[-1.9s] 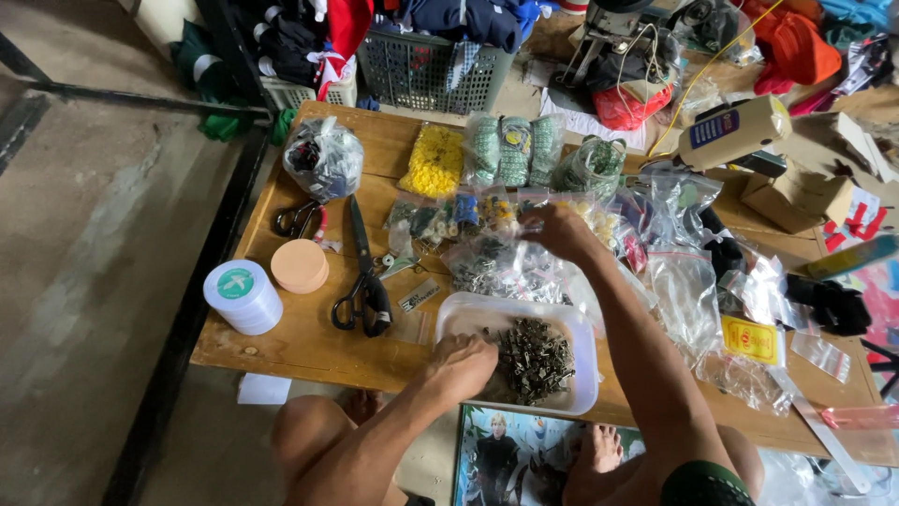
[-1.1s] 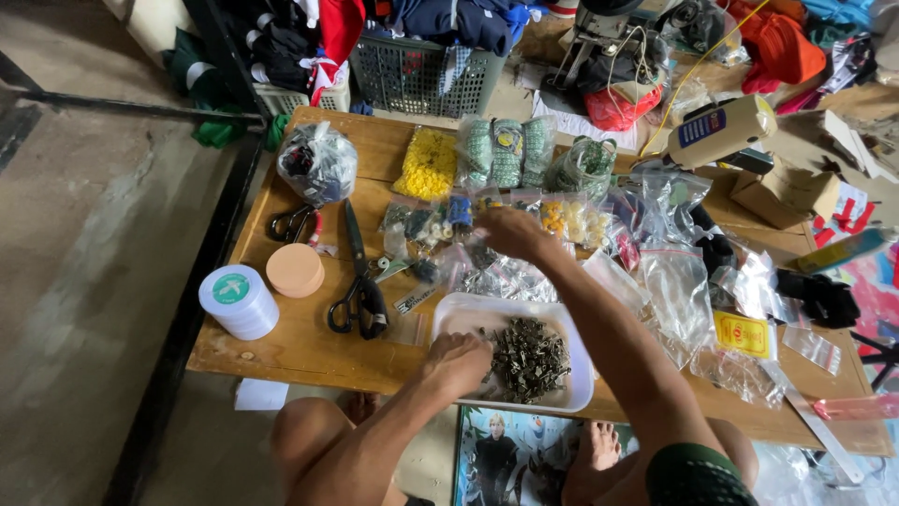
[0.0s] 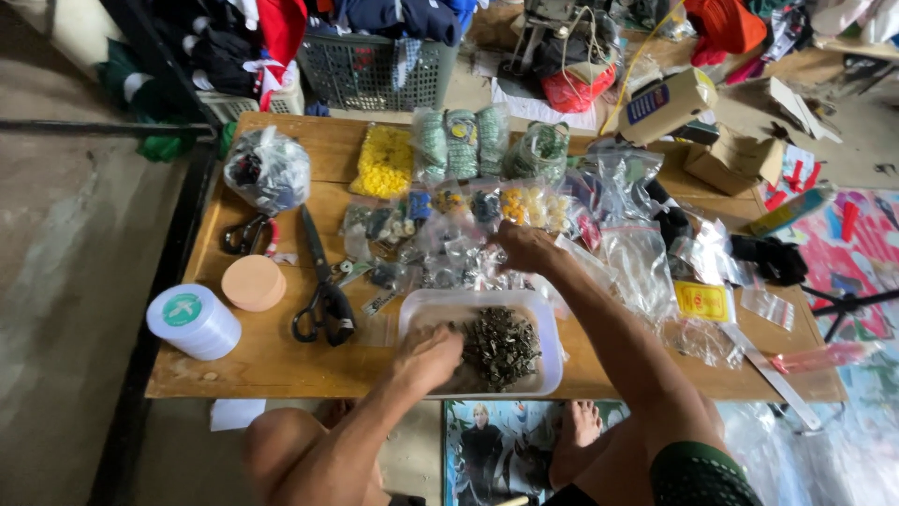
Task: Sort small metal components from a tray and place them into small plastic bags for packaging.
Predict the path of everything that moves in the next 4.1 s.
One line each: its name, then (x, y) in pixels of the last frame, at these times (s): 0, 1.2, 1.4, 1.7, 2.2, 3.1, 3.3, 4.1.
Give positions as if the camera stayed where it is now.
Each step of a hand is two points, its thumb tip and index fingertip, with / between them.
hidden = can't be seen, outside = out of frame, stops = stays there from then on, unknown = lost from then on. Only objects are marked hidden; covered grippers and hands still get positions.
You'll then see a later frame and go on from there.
zip bag of silver metal parts: hidden (503, 258) (472, 252) (466, 260) stops
zip bag of silver metal parts: hidden hidden hidden hidden (543, 270) (518, 246) (515, 255) (515, 255)
left hand: (427, 342)/(420, 357) (409, 321)/(422, 294) (411, 323)/(423, 296) (411, 316)/(426, 293) (397, 317)/(413, 295) (414, 318)/(428, 300) (415, 321)/(428, 303) (414, 328)/(423, 305)
right hand: (492, 270)/(481, 246) (521, 275)/(523, 260) (491, 265)/(494, 250) (511, 251)/(504, 230) (555, 276)/(560, 270) (519, 272)/(528, 262) (523, 251)/(523, 235) (539, 283)/(539, 274)

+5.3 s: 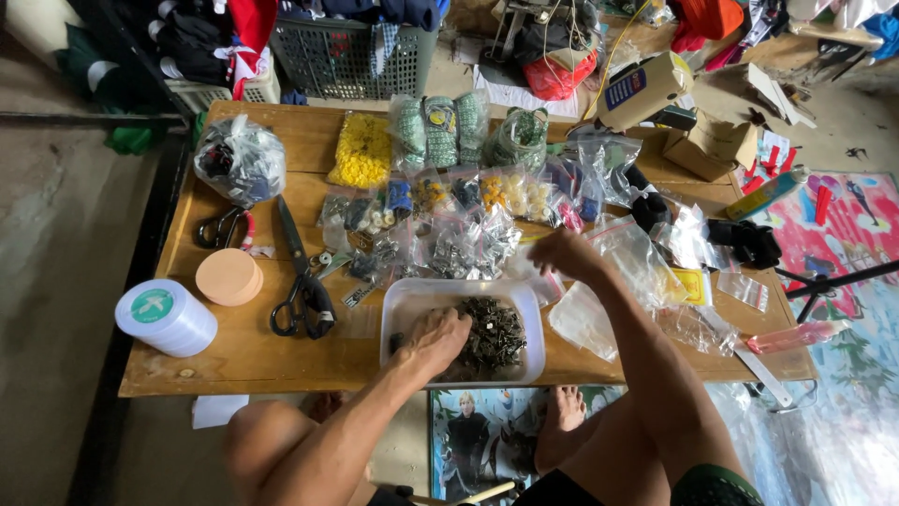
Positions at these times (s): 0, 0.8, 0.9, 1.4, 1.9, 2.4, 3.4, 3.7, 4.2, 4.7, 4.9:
small clear zip bag: (524, 263) (471, 228) (471, 254) (456, 282) (452, 285) (452, 293) (447, 324) (447, 317) (450, 315) (457, 298) (454, 302)
left hand: (450, 337)/(458, 337) (457, 328)/(453, 339) (460, 311)/(455, 319) (459, 275)/(461, 272) (462, 282)/(455, 287) (469, 285)/(456, 294) (480, 311)/(463, 307) (473, 306)/(450, 306) (460, 299)/(457, 296) (459, 316)/(461, 274) (473, 317)/(469, 289)
right hand: (537, 253)/(528, 255) (466, 242)/(468, 241) (477, 251)/(479, 254) (464, 280)/(464, 282) (465, 289)/(458, 274) (467, 289)/(459, 276) (464, 307)/(463, 303) (468, 301)/(470, 298) (465, 309)/(467, 313) stops

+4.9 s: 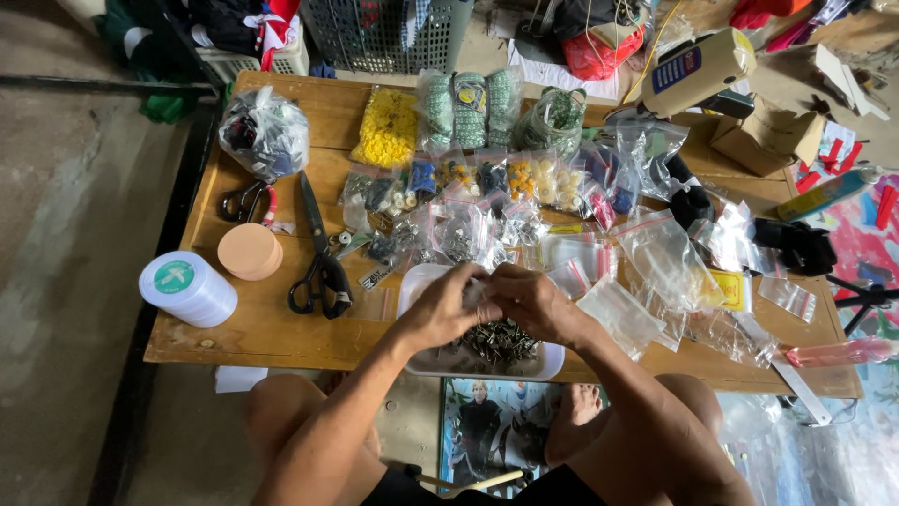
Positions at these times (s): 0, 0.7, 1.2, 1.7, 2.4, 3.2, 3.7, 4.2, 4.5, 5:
small clear zip bag: (475, 295) (467, 295) (474, 295) (483, 298) (481, 306) (485, 296) (484, 315) (484, 303) (482, 296) (474, 293)
left hand: (493, 313)/(490, 282) (494, 328)/(468, 289) (498, 328)/(476, 284) (489, 308)/(478, 295) (491, 312)/(484, 291) (509, 330)/(488, 269) (495, 335)/(511, 293) (499, 319)/(502, 289) (501, 314)/(495, 283) (497, 311)/(484, 295)
right hand: (485, 304)/(489, 309) (491, 318)/(491, 312) (501, 293)/(499, 288) (497, 302)/(493, 293) (483, 319)/(473, 294) (480, 334)/(474, 310) (487, 332)/(483, 326) (489, 320)/(491, 300) (498, 289)/(484, 282) (484, 295)/(486, 296)

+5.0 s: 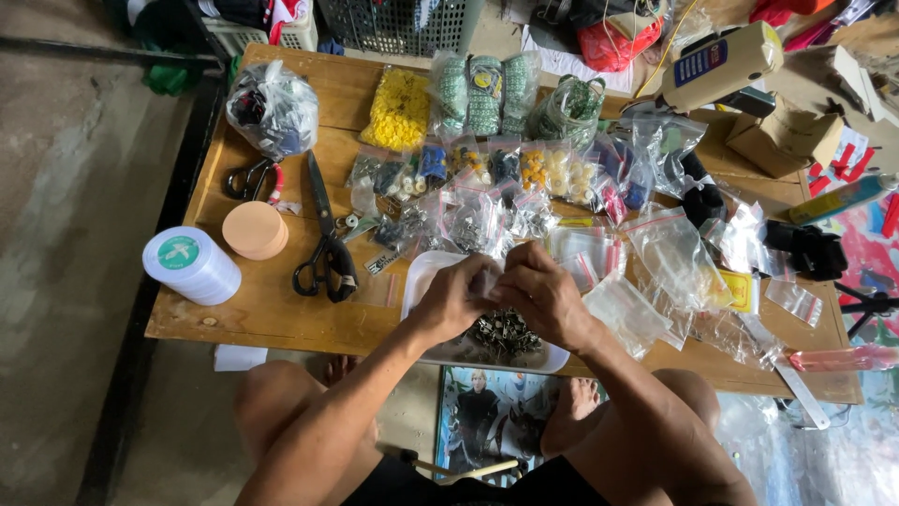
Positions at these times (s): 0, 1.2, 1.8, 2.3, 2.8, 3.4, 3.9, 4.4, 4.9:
small clear zip bag: (485, 285) (469, 279) (492, 291) (458, 266) (453, 265) (456, 268) (490, 289) (495, 293) (490, 282)
left hand: (506, 304)/(494, 287) (502, 299)/(479, 270) (511, 305)/(498, 282) (489, 277)/(469, 251) (486, 275)/(464, 252) (486, 280)/(467, 258) (501, 297)/(490, 280) stops
right hand: (495, 287)/(496, 289) (489, 306)/(493, 295) (507, 289)/(494, 265) (475, 316)/(479, 295) (477, 319)/(476, 310) (485, 317)/(484, 311) (516, 286)/(513, 276) (503, 284)/(501, 277) (500, 284)/(502, 278)

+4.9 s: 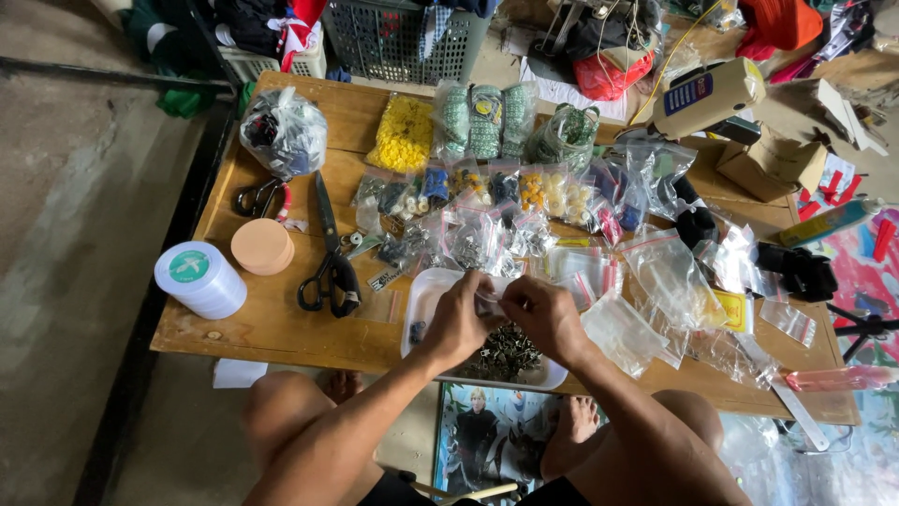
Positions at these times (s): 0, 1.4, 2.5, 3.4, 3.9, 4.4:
small clear zip bag: (490, 301) (477, 252) (476, 244) stops
small clear zip bag: hidden hidden (579, 290) (489, 294) (488, 315) (484, 300)
left hand: (507, 316)/(497, 299) (462, 261)/(459, 252) (466, 276)/(473, 276) (487, 288)/(483, 297) (498, 294)/(501, 295) (500, 297)/(480, 301)
right hand: (500, 303)/(502, 298) (498, 252)/(495, 262) (564, 279)/(580, 276) (512, 292)/(509, 288) (501, 300)/(496, 294) (500, 296)/(493, 289)

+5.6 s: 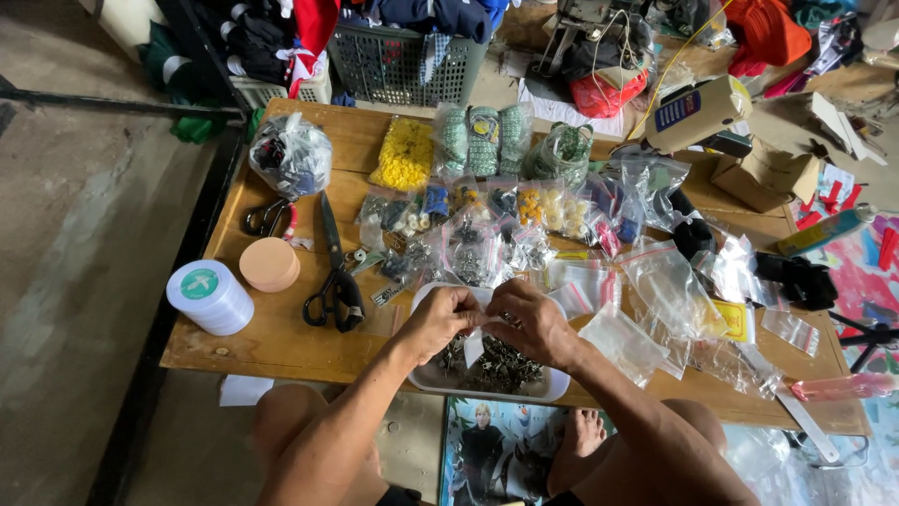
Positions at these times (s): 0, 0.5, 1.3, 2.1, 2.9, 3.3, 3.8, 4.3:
small clear zip bag: (475, 337) (489, 312) (488, 315) (488, 309) (465, 304) (475, 311) (487, 323) (487, 322)
left hand: (491, 318)/(482, 321) (503, 324)/(494, 320) (494, 330)/(485, 341) (507, 331)/(498, 313) (487, 324)/(479, 303) (496, 329)/(486, 308) (514, 345)/(502, 316) (514, 341)/(503, 316)
right hand: (486, 324)/(488, 314) (501, 306)/(502, 308) (494, 321)/(492, 326) (492, 328)/(486, 327) (480, 367)/(475, 354) (502, 331)/(502, 318) (504, 327)/(501, 307) (508, 319)/(498, 303)

